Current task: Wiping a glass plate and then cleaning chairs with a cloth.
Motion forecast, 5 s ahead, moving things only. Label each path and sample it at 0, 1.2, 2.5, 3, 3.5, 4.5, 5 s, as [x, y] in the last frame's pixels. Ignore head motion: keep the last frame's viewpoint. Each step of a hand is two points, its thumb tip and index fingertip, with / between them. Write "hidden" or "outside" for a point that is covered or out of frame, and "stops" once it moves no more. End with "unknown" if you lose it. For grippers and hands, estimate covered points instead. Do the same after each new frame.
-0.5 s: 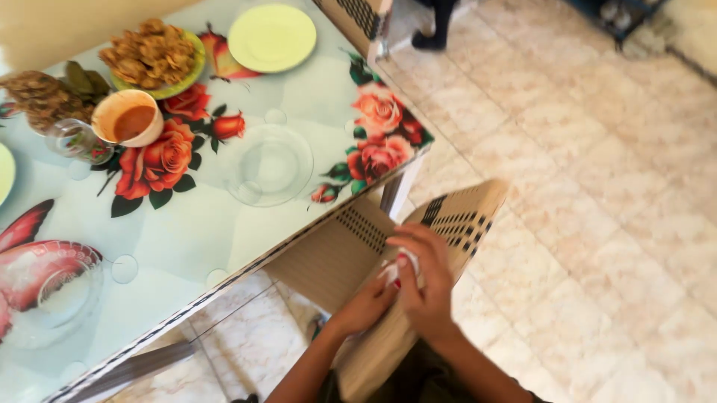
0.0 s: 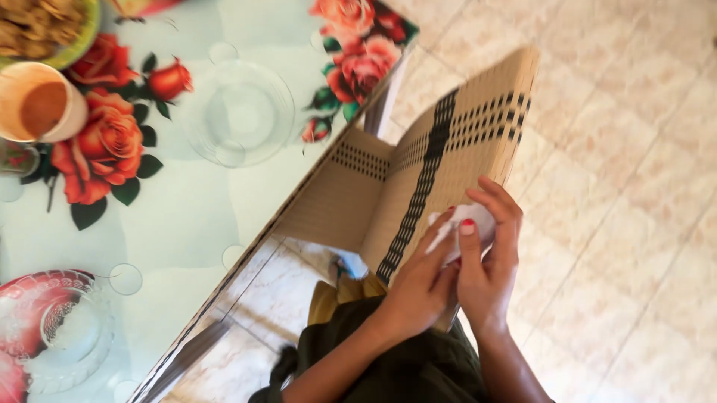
white cloth: [463, 227] [451, 163] [440, 195] [467, 196] [585, 258] [402, 249] [381, 152]
beige woven plastic chair with black stripes: [403, 196] [403, 196] [432, 173] [424, 191] [441, 186] stops
left hand: [451, 270]/[461, 229] [456, 189]/[457, 192] [446, 214]/[447, 202] [476, 215]/[465, 202] [568, 308]/[583, 278] [362, 254]/[369, 246] [370, 199]/[371, 175]
right hand: [468, 224]/[473, 194] [464, 188]/[475, 154] [467, 224]/[537, 192] [503, 254]/[556, 202] [602, 312]/[651, 269] [403, 267]/[415, 252] [386, 164]/[387, 150]

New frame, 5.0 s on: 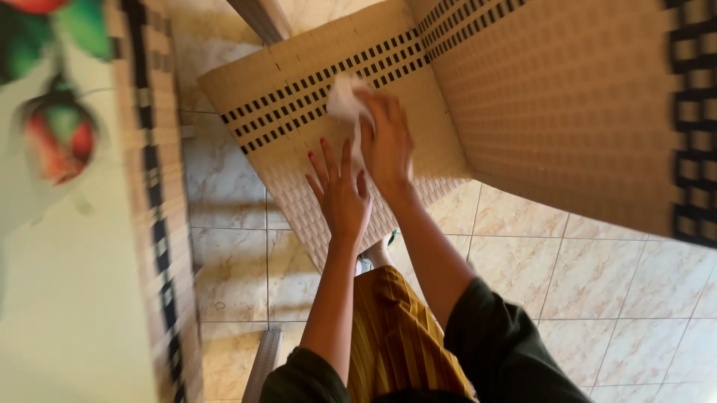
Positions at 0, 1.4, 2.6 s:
white cloth: [348, 101] [441, 68] [323, 19]
left hand: [362, 173]/[346, 139] [366, 128]/[344, 99] [377, 123]/[348, 96]
right hand: [365, 118]/[356, 92] [427, 110]/[428, 84] [351, 58]/[345, 16]

